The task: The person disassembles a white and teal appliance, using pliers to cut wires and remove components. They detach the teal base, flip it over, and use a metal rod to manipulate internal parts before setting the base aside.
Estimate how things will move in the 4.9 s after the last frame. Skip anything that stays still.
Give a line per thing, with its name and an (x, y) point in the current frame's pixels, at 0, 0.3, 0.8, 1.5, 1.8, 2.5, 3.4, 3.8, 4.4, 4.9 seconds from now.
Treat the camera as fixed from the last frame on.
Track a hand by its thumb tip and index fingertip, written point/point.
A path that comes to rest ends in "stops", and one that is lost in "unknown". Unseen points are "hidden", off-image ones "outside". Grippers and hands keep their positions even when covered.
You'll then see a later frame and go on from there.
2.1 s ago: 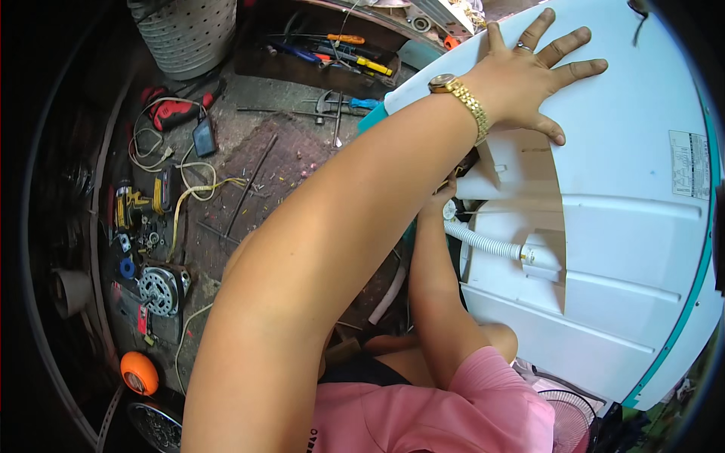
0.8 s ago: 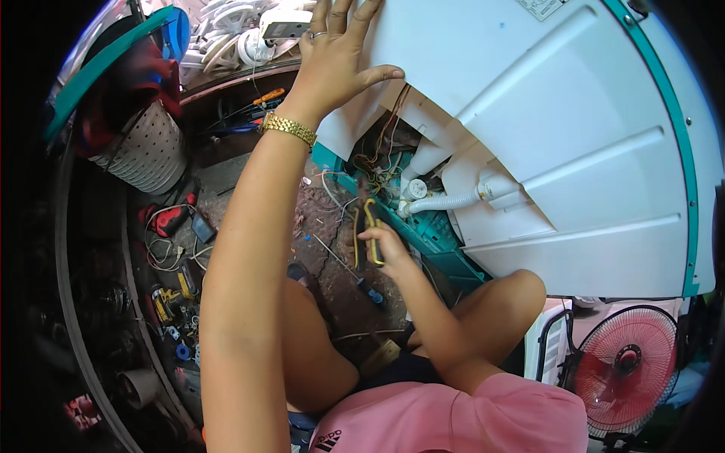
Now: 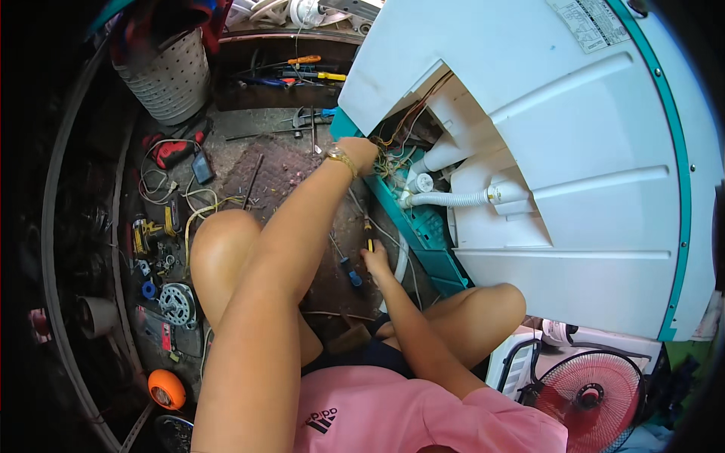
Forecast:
yellow and black pliers: (369, 232) (373, 230) (387, 209) hidden hidden (339, 223) stops
white and teal washing machine: (521, 159) (521, 159) (506, 144) (519, 153) (515, 156) (513, 182) (512, 171) (509, 175) (511, 176) (495, 181)
bundle of colored wires: (394, 149) (408, 176) stops
left hand: (367, 169)/(364, 163) (447, 106)/(439, 80) (507, 48)/outside (519, 39)/outside (514, 48)/outside (523, 67)/outside (511, 58)/outside (506, 56)/outside (499, 68)/(495, 18) (477, 87)/(496, 56)
right hand: (358, 250)/(364, 242) (363, 246)/(373, 238) (381, 231)/(377, 217) (373, 190)/(385, 179) (384, 183)/(391, 183) (387, 218)/(389, 216) (397, 142)/(412, 139) (401, 145)/(406, 137) (400, 165)/(402, 157) (324, 249)/(333, 239)

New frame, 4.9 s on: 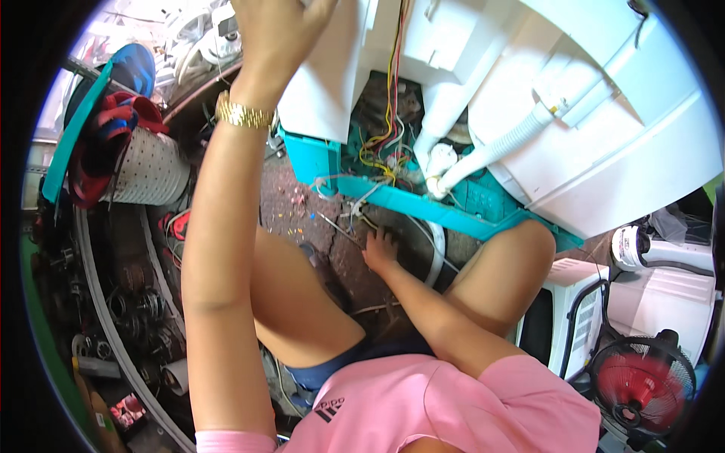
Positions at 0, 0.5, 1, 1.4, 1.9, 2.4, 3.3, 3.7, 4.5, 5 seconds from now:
yellow and black pliers: (365, 217) (363, 222) (415, 243) (468, 160) (441, 162) (419, 156) (425, 176) (417, 224) (424, 206) (414, 206)
white and teal washing machine: (493, 85) (504, 74) stops
bundle of colored wires: (385, 142) (394, 109) (394, 162) (394, 162) (384, 166) (370, 111) (372, 187) stops
left hand: outside (409, 143)/(416, 133) (387, 97)/(383, 85) (397, 113)/(396, 115) (392, 126)/(388, 131) (373, 151)/(370, 157) (409, 66)/(442, 48) (407, 17)/(448, 3) (422, 132)/(438, 120) (400, 109)/(398, 109)
right hand: (365, 250)/(371, 235) (366, 237)/(373, 234) (420, 283)/(410, 270) (481, 216)/(457, 189) (437, 198)/(420, 177) (421, 162)/(406, 155) (416, 181)/(417, 167) (405, 237)/(405, 217) (406, 221)/(409, 209) (404, 208)/(401, 199)

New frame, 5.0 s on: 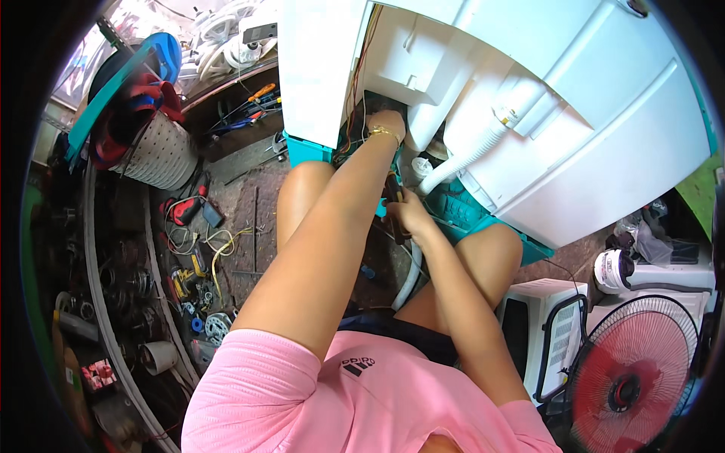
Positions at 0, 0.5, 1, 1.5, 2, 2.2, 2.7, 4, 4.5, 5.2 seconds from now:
yellow and black pliers: (395, 202) (401, 155) (399, 141) (402, 149) (406, 167) (354, 256) (420, 263) (411, 170) (389, 142) (382, 130)
left hand: (394, 123)/(392, 124) (382, 117)/(379, 116) (382, 125)/(382, 122) (380, 139)/(379, 133) (398, 10)/outside (384, 6)/outside (389, 25)/(456, 0) (346, 112)/(340, 116) (371, 119)/(359, 118) (360, 128)/(354, 130)
right hand: (387, 206)/(385, 199) (393, 161)/(389, 153) (391, 145)/(394, 145) (395, 149)/(401, 148) (399, 174)/(399, 167) (367, 268)/(363, 247) (416, 288)/(410, 252) (409, 194)/(401, 174) (381, 150)/(381, 146) (375, 154)/(387, 136)

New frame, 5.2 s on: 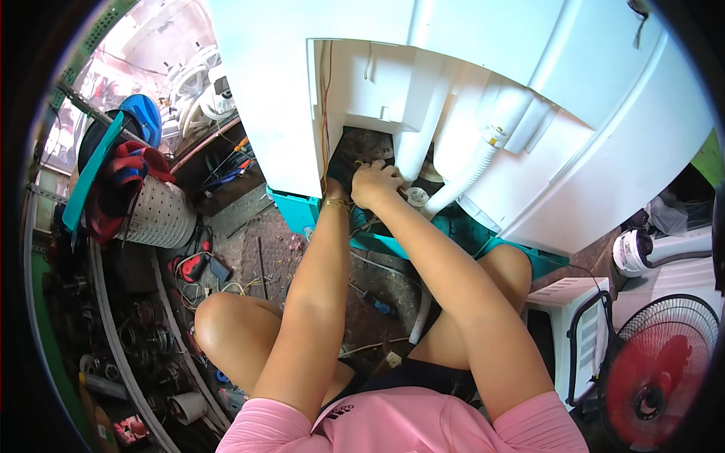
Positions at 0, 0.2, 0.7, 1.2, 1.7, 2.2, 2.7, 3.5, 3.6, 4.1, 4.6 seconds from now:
yellow and black pliers: (365, 165) (361, 164) (362, 160) (368, 162) (361, 159) (359, 162) (370, 158) (361, 175) (364, 175) (368, 180) (423, 230)
left hand: (345, 164)/(341, 166) (349, 166)/(342, 166) (353, 149)/(344, 145) (367, 178)/(356, 169) (354, 187)/(340, 183) (352, 161)/(355, 160) (356, 153)/(373, 154) (352, 157)/(355, 174) (362, 157)/(353, 177) (369, 165)/(371, 169) (350, 167)/(363, 169)
right hand: (362, 193)/(371, 170) (360, 187)/(369, 166) (360, 180)/(370, 163) (363, 179)/(374, 163) (359, 176)/(368, 159) (358, 181)/(367, 162) (356, 183)/(367, 161) (364, 182)/(358, 183) (361, 185)/(357, 185) (370, 200)/(378, 169) (423, 281)/(427, 237)

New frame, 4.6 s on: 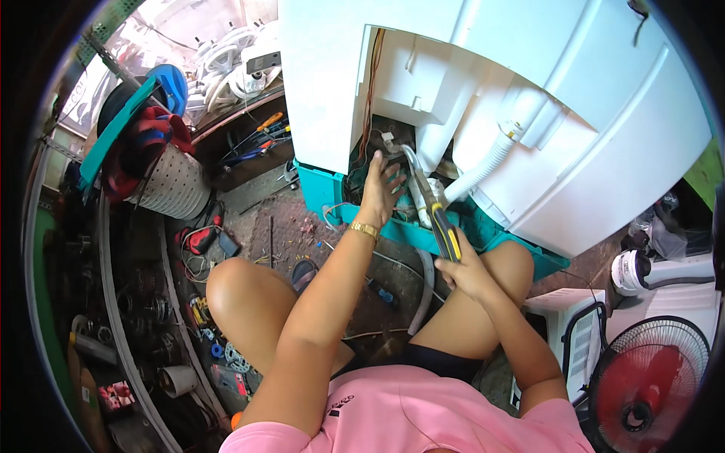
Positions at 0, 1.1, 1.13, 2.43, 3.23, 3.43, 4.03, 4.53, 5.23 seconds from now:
yellow and black pliers: (437, 217) (666, 207) (673, 226) (514, 240) (477, 203) (424, 242) (665, 250) (404, 190) (265, 244)
bundle of colored wires: (362, 159) (354, 168) (370, 165) (331, 169) (371, 221) (380, 194) (374, 209) stops
left hand: (375, 154)/(384, 159) (399, 198)/(395, 181) (398, 193)/(391, 177) (346, 172)/(349, 176) (330, 158)/(345, 142) (379, 181)/(397, 156) (293, 208)/(309, 183) (287, 214)/(309, 171) (273, 257)/(258, 248)
right hand: (434, 265)/(441, 226) (696, 222)/(692, 212) (681, 223)/(675, 212) (515, 303)/(513, 231) (439, 243)/(438, 227) (403, 263)/(406, 252) (676, 251)/(673, 245) (390, 221)/(407, 190) (385, 305)/(392, 285)

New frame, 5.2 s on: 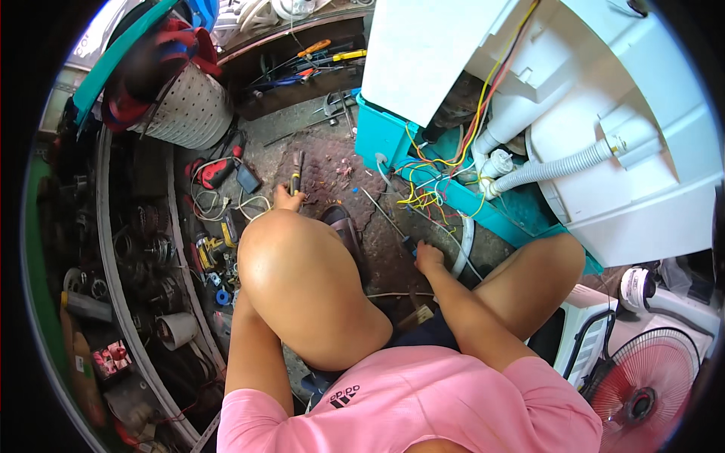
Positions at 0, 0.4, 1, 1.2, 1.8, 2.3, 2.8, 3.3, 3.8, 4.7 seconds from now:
blue-handled long screwdriver: (407, 241) (410, 239) (534, 262) (511, 202) (476, 155) (497, 135) (495, 142) (491, 121) (485, 122) (471, 160)
bundle of colored wires: (444, 164) (444, 164) (444, 164) (452, 153) (430, 151) (431, 156) (425, 156) (423, 159) (425, 146) (433, 137)
left hand: (302, 193)/(286, 182) (322, 195)/(299, 180) (458, 138)/(469, 135) (461, 176)/(464, 164) (453, 202)/(449, 177) (457, 200)/(471, 176) (457, 196)/(456, 180) (455, 193)/(458, 181) (448, 190)/(451, 177) (453, 189)/(440, 171)
right hand: (415, 263)/(425, 243) (417, 259)/(425, 238) (518, 284)/(538, 255) (495, 221)/(513, 195) (480, 158)/(480, 144) (499, 133)/(486, 133) (494, 140)/(482, 136) (486, 124)/(476, 125) (483, 117)/(473, 120) (473, 156)/(467, 158)

